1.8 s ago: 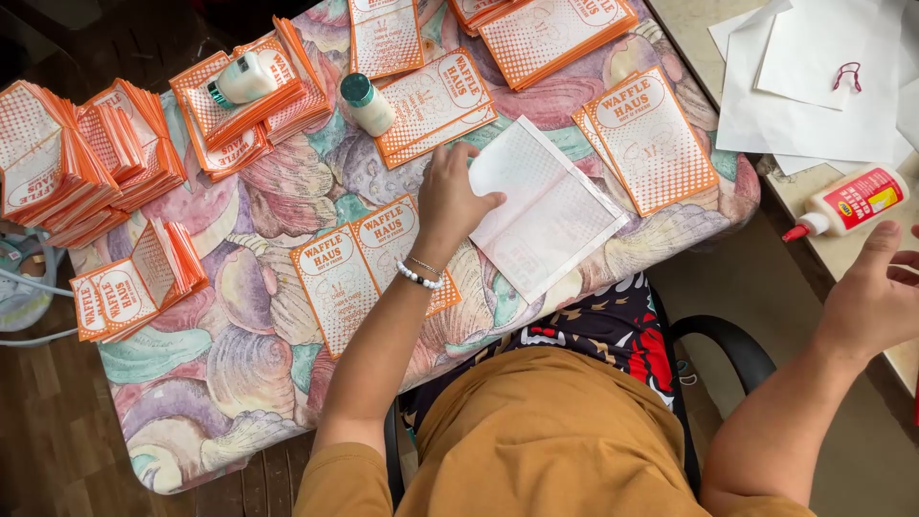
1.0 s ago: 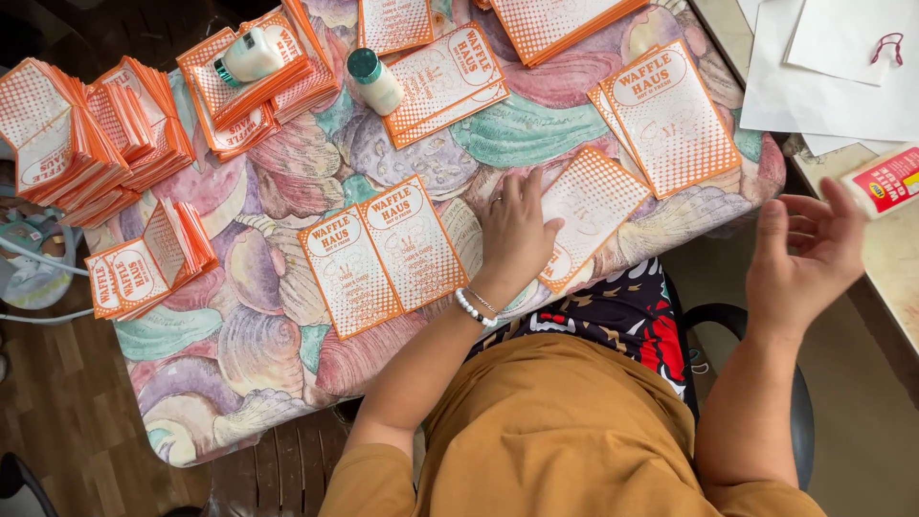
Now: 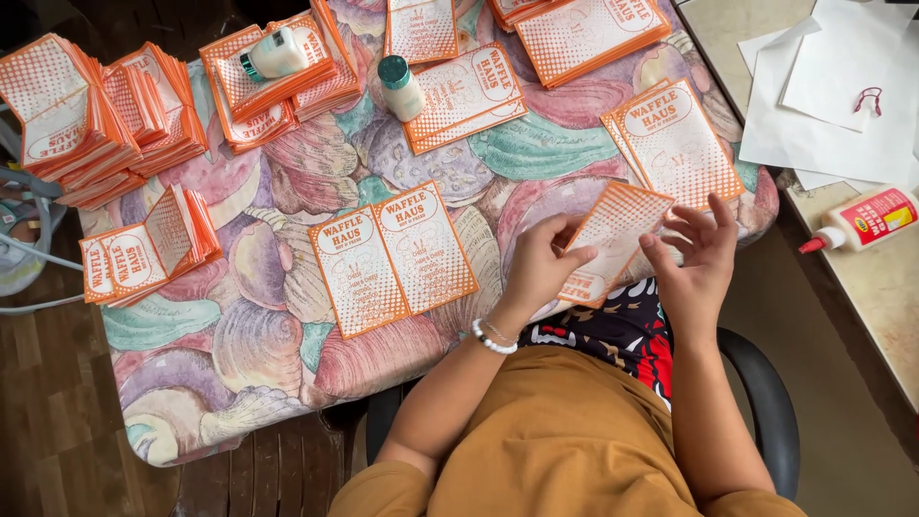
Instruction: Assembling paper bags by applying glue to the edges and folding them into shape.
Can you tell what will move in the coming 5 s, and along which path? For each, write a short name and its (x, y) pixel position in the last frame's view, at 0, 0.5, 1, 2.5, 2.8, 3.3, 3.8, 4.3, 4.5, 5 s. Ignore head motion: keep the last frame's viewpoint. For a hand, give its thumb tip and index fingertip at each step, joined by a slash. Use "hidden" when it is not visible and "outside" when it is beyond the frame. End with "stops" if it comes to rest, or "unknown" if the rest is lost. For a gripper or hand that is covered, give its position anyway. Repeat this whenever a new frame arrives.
orange and white Waffle Haus paper bag: (612, 240) (608, 271) (603, 295) (570, 268) (570, 272) (570, 271) (571, 264) (591, 243) (595, 243) (607, 257)
left hand: (601, 254)/(589, 223) (580, 245)/(579, 234) (573, 259)/(572, 253) (530, 254)/(524, 240) (525, 250)/(521, 243) (540, 254)/(530, 227) (562, 232)/(558, 239) (513, 222)/(497, 171) (521, 218)/(513, 202) (524, 237)/(519, 226)
right hand: (642, 237)/(718, 197) (618, 250)/(732, 187) (647, 256)/(763, 192) (627, 219)/(674, 186) (628, 226)/(675, 191) (619, 226)/(662, 177) (626, 193)/(678, 140) (656, 222)/(708, 162) (663, 225)/(729, 164) (688, 219)/(752, 175)

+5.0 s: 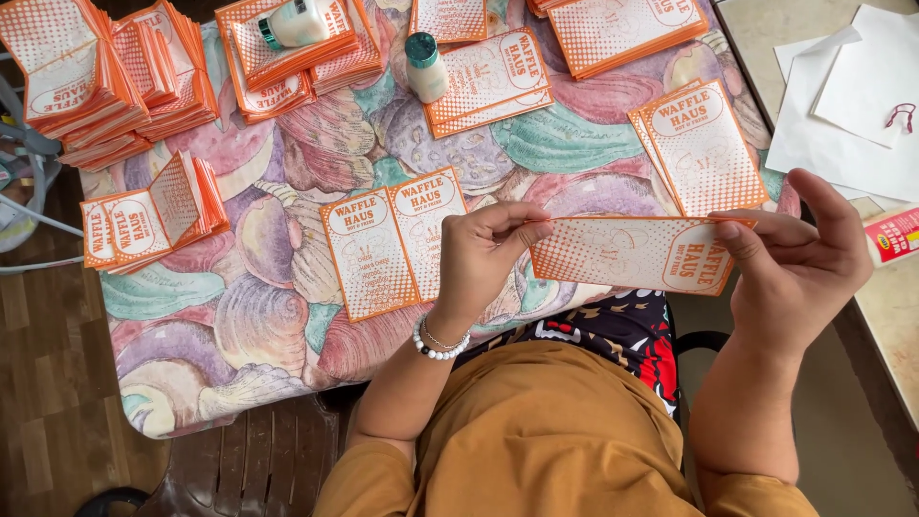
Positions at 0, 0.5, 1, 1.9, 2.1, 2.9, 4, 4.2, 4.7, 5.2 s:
orange and white Waffle Haus paper bag: (635, 254) (637, 256) (634, 256) (612, 241) (592, 238) (534, 224) (558, 165) (603, 159) (714, 146) (713, 146)
left hand: (550, 228)/(546, 216) (554, 231)/(548, 221) (554, 230)/(548, 225) (554, 222)/(545, 222) (530, 215)/(528, 213) (476, 207)/(469, 208) (459, 195)/(456, 198) (515, 211)/(508, 213) (498, 285)/(483, 246) (460, 279)/(474, 262)
right hand: (721, 221)/(795, 180) (726, 224)/(807, 182) (725, 224)/(802, 182) (595, 237)/(625, 188) (596, 208)/(599, 214) (524, 199)/(545, 200) (653, 185)/(654, 149) (622, 208)/(641, 165) (782, 136)/(758, 109) (782, 143)/(790, 109)

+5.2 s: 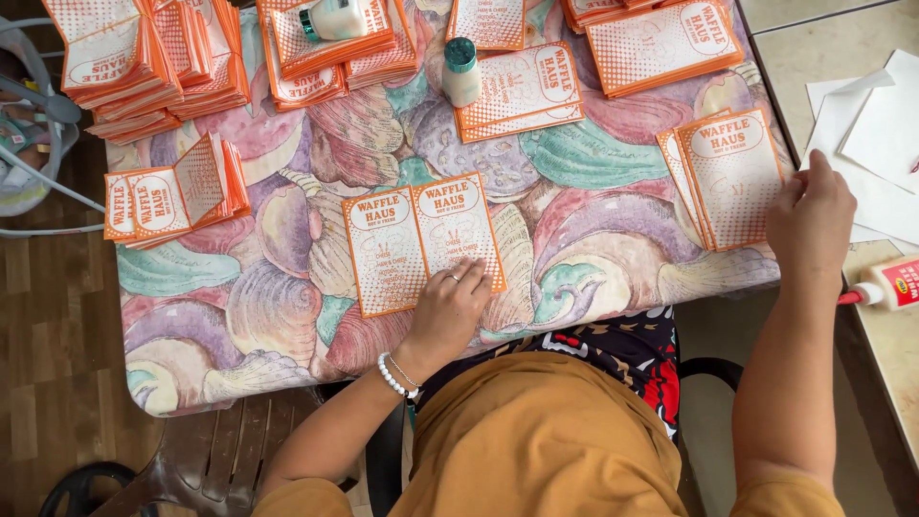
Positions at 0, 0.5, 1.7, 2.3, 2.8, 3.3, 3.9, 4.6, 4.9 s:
orange and white Waffle Haus paper bag: (458, 236) (579, 224) (597, 223) (597, 209) (580, 202) (536, 198) (552, 181) (538, 180) (534, 180)
white glue bottle with red label and nozzle: (897, 283) (897, 283) (897, 283) (906, 276) (883, 282) (855, 316) (588, 257) (563, 245) (554, 258)
left hand: (474, 289)/(489, 273) (570, 276)/(557, 251) (564, 251)/(614, 235) (570, 265)/(594, 233) (571, 252)/(593, 223) (576, 246)/(609, 215) (560, 278)/(609, 237) (565, 279)/(608, 234) (559, 273)/(605, 234)
right hand: (805, 184)/(815, 151) (630, 247)/(632, 226) (658, 203)/(651, 196) (891, 260)/outside (867, 281)/(881, 290) (878, 341)/outside (596, 276)/(620, 265) (594, 259)/(609, 259) (578, 273)/(600, 268)

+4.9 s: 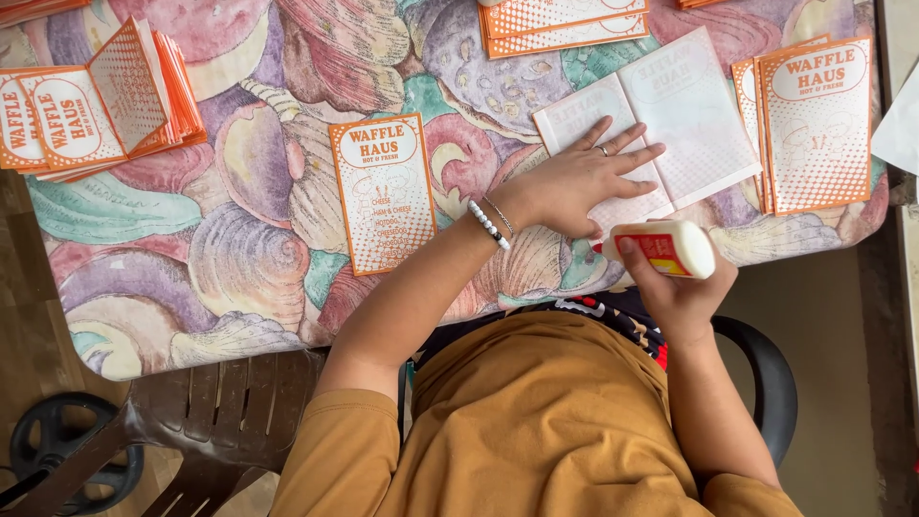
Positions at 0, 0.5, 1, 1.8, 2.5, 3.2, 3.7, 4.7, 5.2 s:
orange and white Waffle Haus paper bag: (646, 134) (646, 130) (646, 130) (648, 133) (647, 136) (647, 134) (645, 136) (633, 152) (628, 162)
white glue bottle with red label and nozzle: (659, 248) (671, 244) (695, 238) (749, 223) (750, 223) (766, 222) (806, 235) (885, 275) (741, 270)
left hand: (593, 231)/(655, 188) (595, 233)/(655, 188) (592, 237)/(655, 188) (590, 237)/(655, 187) (589, 238)/(655, 187) (590, 237)/(656, 187) (588, 235)/(654, 189) (590, 218)/(635, 194) (603, 227)/(619, 184)
right hand: (625, 237)/(651, 233) (637, 230)/(663, 242) (662, 219)/(683, 221) (727, 205)/(771, 237) (727, 202)/(749, 228) (745, 207)/(792, 239) (780, 219)/(842, 241) (861, 256)/(896, 275) (702, 251)/(721, 268)

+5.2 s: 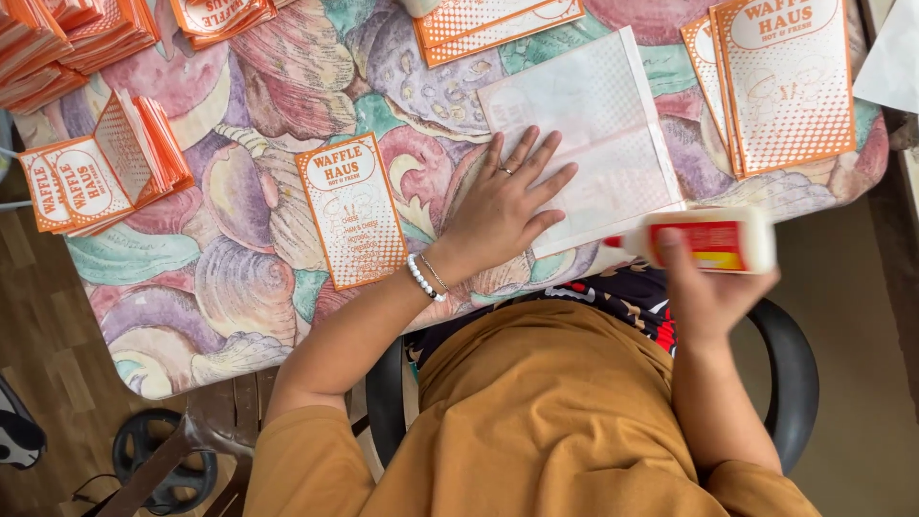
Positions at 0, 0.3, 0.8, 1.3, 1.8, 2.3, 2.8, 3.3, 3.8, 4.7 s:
white glue bottle with red label and nozzle: (701, 241) (605, 248) (600, 255) (606, 251) (589, 252) (667, 240) (686, 237) (723, 229) (705, 235) (756, 223)
left hand: (564, 212)/(575, 167) (538, 251)/(569, 182) (535, 246)/(566, 182) (542, 241)/(567, 177) (540, 238)/(569, 177) (535, 238)/(567, 180) stops
right hand: (674, 225)/(699, 239) (564, 243)/(597, 224) (568, 246)/(598, 231) (571, 230)/(587, 238) (554, 234)/(563, 242) (637, 226)/(693, 245) (662, 222)/(718, 251) (696, 211)/(751, 249) (677, 219)/(739, 257) (729, 203)/(784, 234)

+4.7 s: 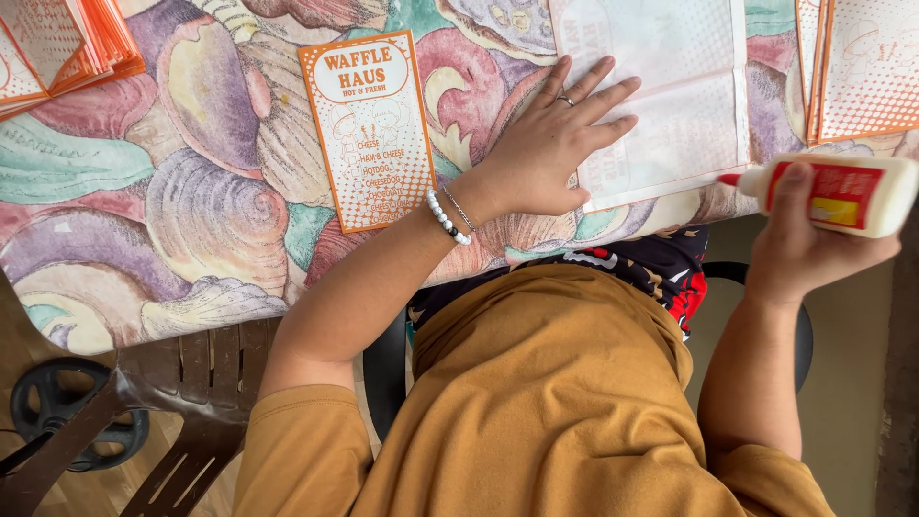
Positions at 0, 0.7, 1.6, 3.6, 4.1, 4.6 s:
orange and white Waffle Haus paper bag: (653, 82) (653, 83) (653, 85) (670, 88) (660, 82) (720, 157)
white glue bottle with red label and nozzle: (836, 194) (806, 202) (830, 197) hidden hidden outside
left hand: (578, 188)/(632, 124) (579, 189)/(633, 123) (580, 189)/(634, 125) (610, 130)/(639, 68) (607, 69)/outside (663, 195)/(664, 150)
right hand: (808, 170)/(866, 208) (775, 179)/(829, 226) (799, 173)/(855, 210) unknown

